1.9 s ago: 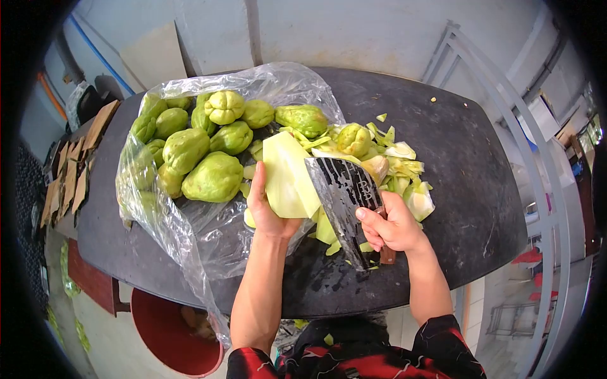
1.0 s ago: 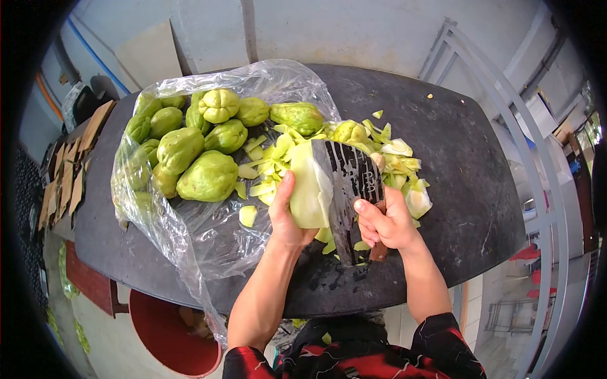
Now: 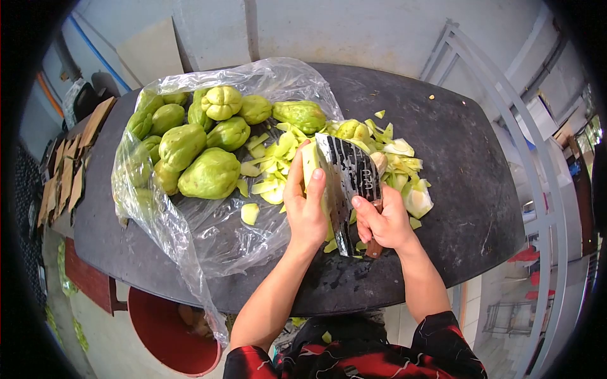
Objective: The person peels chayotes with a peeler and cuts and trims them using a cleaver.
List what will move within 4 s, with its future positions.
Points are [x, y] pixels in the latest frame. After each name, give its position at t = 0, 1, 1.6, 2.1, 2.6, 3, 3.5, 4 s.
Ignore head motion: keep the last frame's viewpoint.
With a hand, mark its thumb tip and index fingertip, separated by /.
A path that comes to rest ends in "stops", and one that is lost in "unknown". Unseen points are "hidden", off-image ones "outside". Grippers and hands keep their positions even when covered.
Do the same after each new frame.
black cleaver with wooden handle: [349, 184] [358, 179] [312, 198] [312, 199] [311, 201] [340, 194] [342, 188] [371, 171]
peeled chayote half: [314, 178] [301, 174] [297, 179] [295, 179] [287, 178] [292, 179] [297, 177] [258, 183]
left hand: [319, 168]/[311, 144] [281, 163]/[290, 143] [284, 184]/[273, 144] [283, 184]/[269, 144] [270, 183]/[260, 143] [270, 180]/[267, 142] [267, 177]/[274, 142] [219, 174]/[249, 149]
right hand: [355, 198]/[352, 198] [359, 198]/[362, 201] [335, 242]/[345, 236] [338, 241]/[344, 237] [335, 245]/[344, 238] [353, 222]/[362, 225] [356, 220]/[366, 220] [380, 202]/[391, 204]

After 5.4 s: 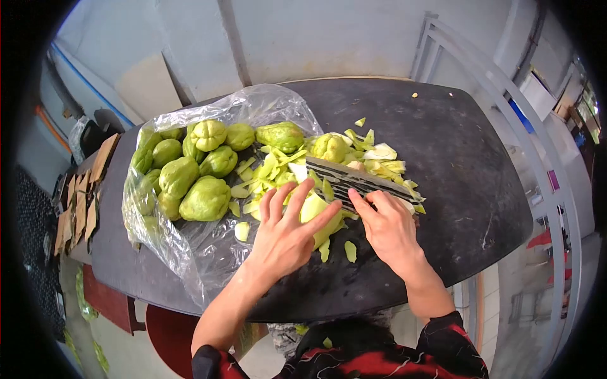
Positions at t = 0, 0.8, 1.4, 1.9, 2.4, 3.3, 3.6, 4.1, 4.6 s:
black cleaver with wooden handle: [349, 185] [367, 179] [356, 172] [359, 167] [327, 212] [326, 211] [327, 212] [325, 209] [360, 179]
peeled chayote half: [321, 218] [321, 218] [334, 211] [295, 198] [269, 187] [282, 196] [282, 197] [293, 200] [284, 185]
left hand: [301, 231]/[334, 203] [291, 200]/[302, 174] [344, 225]/[330, 181] [264, 174]/[290, 170] [236, 179]/[268, 163] [242, 192]/[272, 176] [243, 190]/[272, 178] [254, 192]/[282, 181] [244, 169]/[281, 153]
right hand: [369, 214]/[354, 192] [380, 210]/[367, 188] [374, 203]/[370, 182] [376, 197]/[377, 176] [344, 218]/[351, 226] [336, 217]/[334, 215] [336, 218]/[339, 222] [332, 218]/[334, 219] [372, 189]/[372, 188]

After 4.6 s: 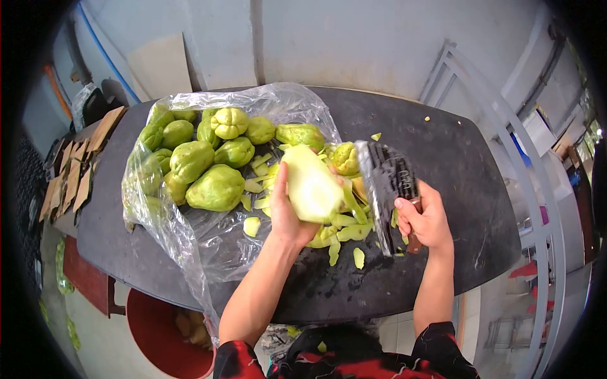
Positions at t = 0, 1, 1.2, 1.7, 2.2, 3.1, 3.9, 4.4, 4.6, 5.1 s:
black cleaver with wooden handle: [387, 189] [297, 231] [296, 230] [298, 223] [296, 217] [315, 198] [362, 191] [349, 209] stops
peeled chayote half: [312, 185] [267, 181] [267, 183] [282, 186] [296, 189] [311, 185] [320, 192] [296, 183] [296, 186] [304, 192]
left hand: [280, 162]/[317, 153] [233, 187]/[250, 155] [234, 190]/[249, 157] [246, 192]/[264, 161] [260, 193]/[283, 163] [310, 194]/[293, 153] [313, 195]/[316, 160] [262, 168]/[289, 150] [265, 171]/[298, 152] [277, 174]/[311, 157]
right hand: [397, 199]/[397, 199] [319, 253]/[325, 248] [319, 253]/[324, 248] [323, 246]/[326, 242] [324, 243]/[327, 237] [335, 241]/[343, 233] [371, 211]/[374, 202] [363, 216]/[361, 215] stops

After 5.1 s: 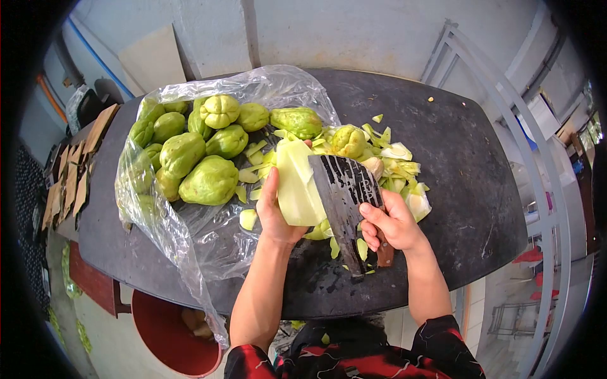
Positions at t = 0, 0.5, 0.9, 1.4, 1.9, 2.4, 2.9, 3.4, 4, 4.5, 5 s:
black cleaver with wooden handle: [345, 203] [349, 201] [354, 195] [357, 196] [458, 184] [379, 186] [380, 185] [387, 165] [338, 188] [308, 219] [325, 195]
peeled chayote half: [298, 184] [311, 191] [317, 193] [299, 181] [142, 271] hidden hidden hidden hidden hidden hidden
whole green chayote: [182, 153] [182, 153] [182, 153] [182, 153] [182, 153] [182, 153] [182, 153] [184, 149] [267, 156] [305, 181] [288, 194]
left hand: [267, 166]/[305, 144] [286, 170]/[322, 152] [298, 174]/[330, 165] [263, 163]/[297, 144] [118, 279]/[122, 244] [212, 317]/[217, 317] [139, 258]/[124, 245] [201, 161]/[183, 131] [281, 181]/[264, 135] [317, 206]/[302, 165] [306, 214]/[290, 171]
right hand: [362, 205]/[362, 209] [362, 205]/[360, 208] [369, 199]/[368, 206] [370, 201]/[367, 204] [458, 202]/[450, 206] [390, 196]/[401, 202] [389, 200]/[400, 201] [391, 201]/[397, 164] [366, 218]/[367, 198] [348, 231]/[333, 219] [356, 207]/[348, 193]

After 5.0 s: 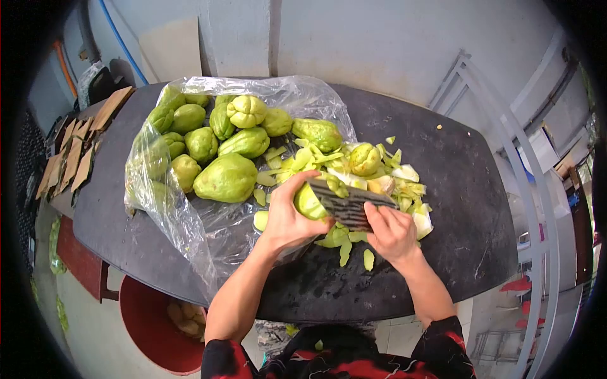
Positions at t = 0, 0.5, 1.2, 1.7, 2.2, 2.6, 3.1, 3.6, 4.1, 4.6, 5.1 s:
black cleaver with wooden handle: [346, 204] [336, 226] [344, 216] [359, 186] [374, 176] [335, 225] [327, 238] [344, 213] [369, 180] [350, 201] [324, 233]
whole green chayote: [313, 199] [322, 195] [319, 204] [313, 189] [287, 182] [307, 186] [315, 194] [315, 193] [307, 196] [298, 189] [314, 194]
left hand: [329, 219]/[317, 178] [330, 220]/[321, 180] [331, 230]/[323, 185] [308, 185]/[306, 159] [265, 169]/[294, 165] [321, 201]/[298, 161] [333, 210]/[305, 167] [327, 227]/[309, 170] [327, 211]/[299, 171] [303, 204]/[300, 167] [323, 202]/[311, 171]
right hand: [373, 218]/[368, 204] [366, 233]/[362, 224] [375, 224]/[371, 215] [389, 212]/[389, 197] [390, 206]/[393, 197] [367, 233]/[360, 222] [358, 241]/[352, 234] [368, 224]/[365, 212] [390, 206]/[394, 200] [379, 223]/[378, 206] [360, 238]/[355, 228]

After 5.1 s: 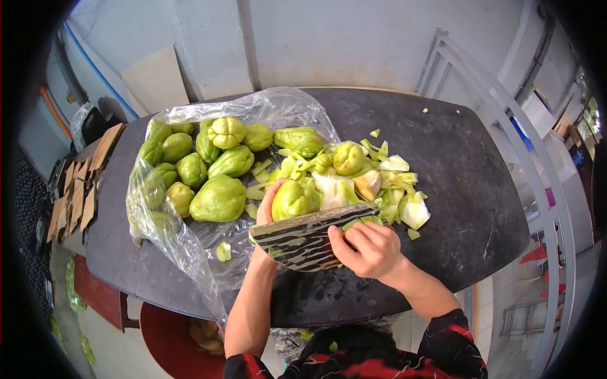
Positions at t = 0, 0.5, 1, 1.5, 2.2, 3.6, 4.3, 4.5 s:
black cleaver with wooden handle: [305, 239] [341, 195] [334, 188] [302, 241] [306, 246] [318, 228] [305, 248] [305, 248]
whole green chayote: [296, 202] [300, 211] [284, 210] [291, 205] [292, 206] stops
left hand: [304, 208]/[290, 180] [315, 231]/[299, 186] [255, 189]/[285, 185] [262, 196]/[305, 190] [265, 209]/[303, 192] [279, 229]/[298, 196] [259, 209]/[302, 189] [260, 210]/[302, 190]
right hand: [342, 239]/[335, 230] [364, 208]/[360, 197] [361, 212]/[360, 196] [335, 239]/[328, 229] [342, 242]/[336, 233] [352, 231]/[348, 222] [338, 246]/[333, 237] [336, 245]/[332, 238]

